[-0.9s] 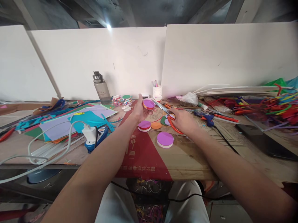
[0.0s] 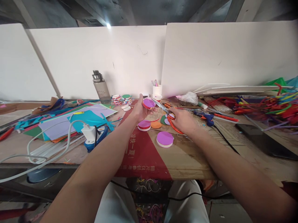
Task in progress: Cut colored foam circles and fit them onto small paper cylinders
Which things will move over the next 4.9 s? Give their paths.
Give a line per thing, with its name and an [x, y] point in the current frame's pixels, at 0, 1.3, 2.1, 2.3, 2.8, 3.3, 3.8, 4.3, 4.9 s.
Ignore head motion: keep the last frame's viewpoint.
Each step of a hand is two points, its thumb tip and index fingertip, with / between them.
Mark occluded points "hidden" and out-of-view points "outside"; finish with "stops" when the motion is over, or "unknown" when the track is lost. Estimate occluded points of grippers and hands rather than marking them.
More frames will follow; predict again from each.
scissors with orange and yellow handles: [168, 114] [168, 115] [170, 111] [175, 107] [172, 108] [169, 113] [169, 113] [183, 110] [190, 101]
medium purple-topped paper cylinder: [149, 103] [148, 105] [145, 105] [147, 102] [148, 105] [152, 109] [152, 110] [149, 106] [139, 106]
left hand: [141, 92]/[154, 102] [141, 92]/[155, 103] [140, 91]/[153, 102] [141, 92]/[151, 97] [143, 93]/[155, 102] [145, 95]/[158, 108] [144, 94]/[158, 109] [147, 99]/[152, 101] [140, 106]/[139, 103]
right hand: [171, 116]/[168, 111] [171, 116]/[167, 111] [172, 115]/[169, 110] [175, 112]/[175, 107] [171, 115]/[168, 106] [170, 118]/[166, 107] [170, 118]/[166, 109] [183, 115]/[185, 112] [173, 125]/[167, 125]

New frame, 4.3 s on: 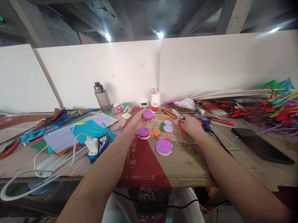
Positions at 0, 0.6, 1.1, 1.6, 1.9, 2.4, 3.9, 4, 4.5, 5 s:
scissors with orange and yellow handles: [180, 119] [190, 125] stops
medium purple-topped paper cylinder: [148, 115] [139, 115] [142, 115] [146, 115] [148, 116] stops
green and lavender foam circle: [168, 129] [168, 129] [168, 129] [168, 129] [168, 129] [168, 129] [162, 121] [161, 122] [162, 122] [165, 122]
thin red foam scrap: hidden hidden [166, 139] [168, 121] hidden hidden hidden hidden hidden hidden
left hand: [147, 108]/[151, 110] [140, 115]/[139, 112] [144, 117]/[143, 111] [147, 116]/[144, 112] [148, 117]/[146, 113] [143, 115]/[144, 115] [160, 118]/[159, 120] [160, 117]/[160, 123] [162, 119]/[159, 126] [155, 113]/[156, 123]
right hand: [181, 122]/[183, 119] [172, 132]/[167, 132] [169, 138]/[167, 140] [169, 125]/[170, 128] [169, 167]/[164, 166] [170, 126]/[171, 124] [165, 121]/[162, 115] [165, 120]/[162, 119] [164, 120]/[164, 119] [162, 126]/[164, 115]

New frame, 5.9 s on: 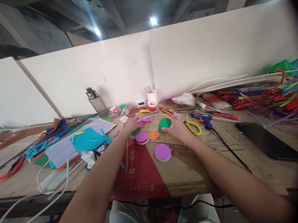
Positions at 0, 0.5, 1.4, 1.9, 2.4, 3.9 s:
scissors with orange and yellow handles: [189, 125] [189, 125] [189, 125] [189, 125] [181, 122] hidden
small purple-topped paper cylinder: [140, 123] [154, 126] [154, 123] [147, 127] stops
green and lavender foam circle: [165, 123] [160, 122] [162, 121] [164, 121] [149, 119] [142, 116]
left hand: [141, 126]/[139, 119] [159, 131]/[159, 117] [157, 128]/[156, 116] [148, 121]/[148, 121] [151, 118]/[150, 118] [143, 113]/[141, 114]
right hand: [162, 129]/[164, 119] [157, 130]/[157, 115] [159, 128]/[160, 114] [161, 127]/[162, 115] [171, 123]/[174, 115] unknown

